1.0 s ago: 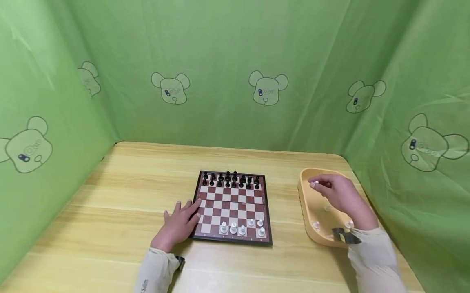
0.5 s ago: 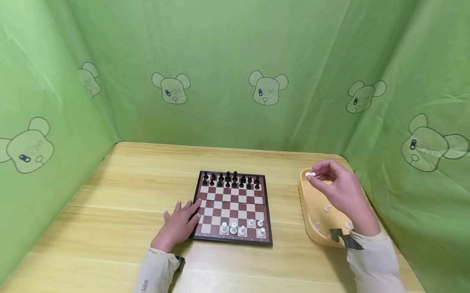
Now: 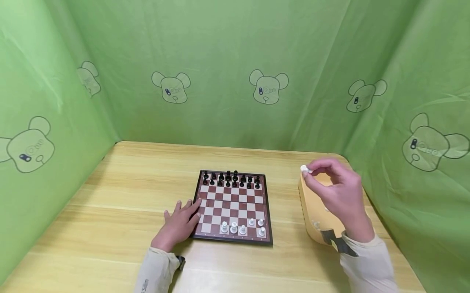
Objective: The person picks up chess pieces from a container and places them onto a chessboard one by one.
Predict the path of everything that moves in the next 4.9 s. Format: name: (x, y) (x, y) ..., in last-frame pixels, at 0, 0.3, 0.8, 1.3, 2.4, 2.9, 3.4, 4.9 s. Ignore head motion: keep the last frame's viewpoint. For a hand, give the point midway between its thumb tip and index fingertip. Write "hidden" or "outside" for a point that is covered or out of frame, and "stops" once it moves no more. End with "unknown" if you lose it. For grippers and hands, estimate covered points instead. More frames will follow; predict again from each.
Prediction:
white chess pawn: (305, 169) (308, 169) (305, 170) (288, 178) (275, 184) (258, 192) (249, 199) (244, 217)
right hand: (318, 173) (321, 172) (320, 176) (303, 182) (289, 189) (273, 195) (263, 200) (254, 217)

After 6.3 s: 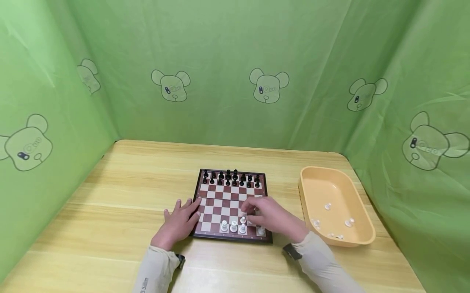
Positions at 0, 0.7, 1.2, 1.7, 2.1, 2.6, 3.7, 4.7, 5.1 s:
white chess pawn: (328, 206) (328, 206) hidden hidden hidden (324, 208) (327, 186) (317, 163) (314, 167)
right hand: (256, 215) (313, 182) (326, 196) (332, 208) (334, 206) (334, 206) (332, 187) (328, 165) (327, 168)

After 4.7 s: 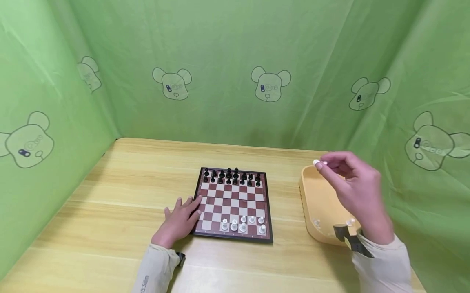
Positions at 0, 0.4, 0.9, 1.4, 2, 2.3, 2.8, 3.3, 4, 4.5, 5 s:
white chess pawn: (319, 163) (316, 166) (278, 181) (246, 195) (236, 208) (235, 213) (235, 216) stops
right hand: (330, 164) (329, 168) (290, 183) (258, 196) (246, 207) (244, 211) (244, 215) (243, 216) (260, 205) (340, 188) (347, 209)

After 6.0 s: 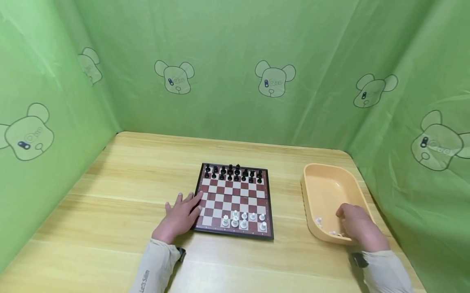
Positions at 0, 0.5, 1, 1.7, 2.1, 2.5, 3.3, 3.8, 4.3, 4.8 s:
white chess rook: hidden (341, 210) (322, 196) (296, 196) (280, 195) (246, 198) (203, 214) (199, 218) stops
right hand: (353, 217) (346, 207) (328, 192) (301, 194) (285, 195) (251, 199) (210, 212) (208, 212) stops

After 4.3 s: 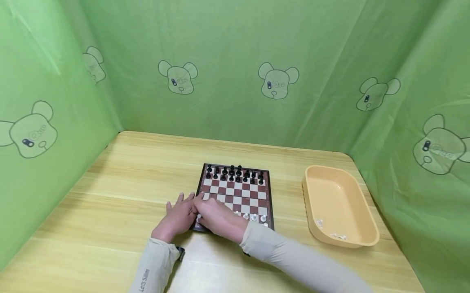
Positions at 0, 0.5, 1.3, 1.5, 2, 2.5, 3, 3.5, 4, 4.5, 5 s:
white chess bishop: (320, 223) (320, 223) (320, 223) (320, 223) (320, 223) (320, 223) (320, 223) (319, 218) (320, 217) (327, 211) (326, 191)
right hand: (208, 211) (208, 213) (261, 196) (285, 193) (333, 201) (328, 216) (326, 216) (325, 216) (327, 215) (332, 211) (334, 192)

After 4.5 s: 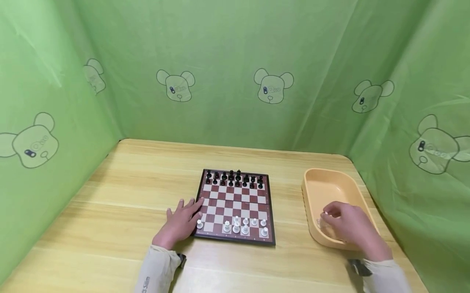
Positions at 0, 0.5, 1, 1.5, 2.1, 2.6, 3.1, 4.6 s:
white chess bishop: (326, 213) (323, 193) (295, 195) (284, 197) (275, 188) (259, 191) (235, 197) (216, 222)
right hand: (332, 213) (332, 194) (306, 196) (291, 197) (285, 186) (269, 189) (244, 194) (223, 218)

